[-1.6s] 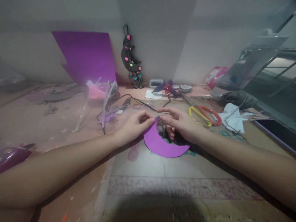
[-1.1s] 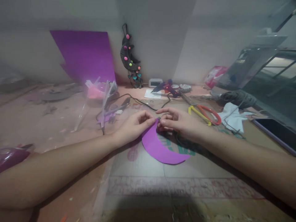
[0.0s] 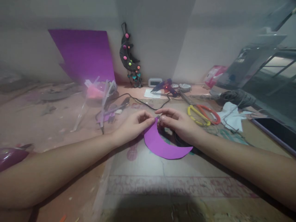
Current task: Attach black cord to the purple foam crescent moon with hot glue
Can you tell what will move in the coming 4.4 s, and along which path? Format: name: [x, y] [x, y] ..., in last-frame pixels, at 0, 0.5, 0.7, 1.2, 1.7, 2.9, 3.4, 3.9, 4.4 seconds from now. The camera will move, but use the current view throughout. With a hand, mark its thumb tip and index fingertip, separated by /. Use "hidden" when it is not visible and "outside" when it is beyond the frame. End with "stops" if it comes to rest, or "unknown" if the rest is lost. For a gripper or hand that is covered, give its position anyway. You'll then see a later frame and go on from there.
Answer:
right hand: [160, 118]/[157, 113] [165, 113]/[165, 110] [167, 114]/[166, 109] [169, 117]/[169, 113] [166, 115]/[167, 113] [159, 123]/[154, 114] [159, 118]/[160, 119] [159, 117]/[160, 118] [157, 120]/[159, 121]

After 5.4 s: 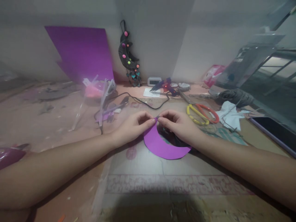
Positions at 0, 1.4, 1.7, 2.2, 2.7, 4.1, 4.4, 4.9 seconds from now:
right hand: [157, 119]/[159, 121] [158, 119]/[159, 121] [158, 119]/[158, 120] [159, 118]/[157, 117] [160, 116]/[154, 114] [157, 119]/[158, 121] [157, 120]/[157, 122] [156, 121]/[155, 120]

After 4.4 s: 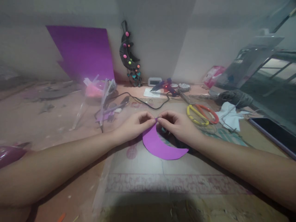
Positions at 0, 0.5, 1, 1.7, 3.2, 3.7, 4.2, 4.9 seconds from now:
purple foam crescent moon: [157, 147] [157, 146] [157, 145] [156, 147] [144, 140] stops
black cord: [161, 126] [161, 126] [160, 122] [160, 124] [161, 121] [168, 118] [170, 118] [170, 116]
blue hot glue gun: [165, 86] [165, 86] [165, 86] [165, 86] [165, 86] [165, 86] [165, 87] [184, 81]
right hand: [157, 120]/[157, 122] [156, 120]/[156, 120] [158, 117]/[159, 121] [159, 119]/[154, 114] [162, 112]/[161, 116] [180, 96]/[180, 87] [169, 95]/[170, 88] [175, 91]/[177, 98]

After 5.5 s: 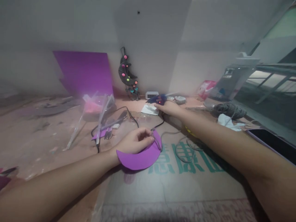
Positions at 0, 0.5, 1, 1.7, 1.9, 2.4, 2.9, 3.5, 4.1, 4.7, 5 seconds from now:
black cord: [169, 133] [168, 133] [160, 138] [155, 140] [155, 140] stops
blue hot glue gun: [159, 100] [172, 92] [187, 126] [181, 131] [180, 132] [179, 132] [178, 132] [179, 132] [180, 130] [179, 132] [179, 133]
left hand: [156, 140]/[152, 139] [155, 138]/[151, 139] [153, 136]/[150, 137] [151, 133]/[147, 135] stops
right hand: [154, 105]/[158, 110] [164, 99]/[163, 103] [177, 130]/[172, 130] [172, 135]/[172, 139] [172, 135]/[170, 134] [171, 136]/[168, 136] [171, 136]/[170, 135] [171, 135]/[174, 139] [171, 134]/[174, 136] [171, 136]/[174, 138] [170, 137]/[173, 137]

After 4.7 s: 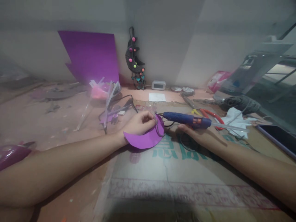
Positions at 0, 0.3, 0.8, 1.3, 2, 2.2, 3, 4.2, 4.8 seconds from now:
purple foam crescent moon: [147, 140] [147, 140] [147, 139] [147, 141] [148, 142] [148, 142] [147, 141] [149, 145] [151, 148]
black cord: [160, 129] [160, 130] [161, 129] [169, 126] [170, 126] [170, 125] [174, 114] [166, 121] [167, 122]
blue hot glue gun: [187, 120] [187, 120] [201, 109] [179, 82] [167, 91] stops
left hand: [157, 122]/[154, 123] [158, 122]/[154, 122] [158, 121]/[153, 122] [158, 122]/[154, 123] [159, 123]/[154, 123] [159, 122]/[154, 122] [159, 122]/[154, 124] [161, 127]/[156, 128] [162, 130]/[158, 131]
right hand: [178, 125]/[180, 127] [177, 125]/[179, 126] [189, 112]/[185, 123] [175, 89]/[177, 88] [171, 97]/[175, 93] [177, 96]/[179, 89] [176, 108]/[173, 109] [165, 118]/[167, 121] [165, 120]/[164, 120]

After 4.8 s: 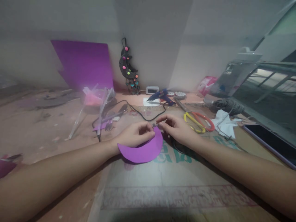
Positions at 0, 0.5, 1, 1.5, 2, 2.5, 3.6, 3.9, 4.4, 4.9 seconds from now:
right hand: [158, 124]/[157, 124] [158, 126]/[154, 121] [158, 125]/[153, 124] [158, 126]/[155, 125] [158, 127]/[153, 126] [158, 127]/[155, 127] [156, 129]/[156, 131] [158, 126]/[155, 129] [166, 117]/[164, 114] [167, 121]/[166, 119]

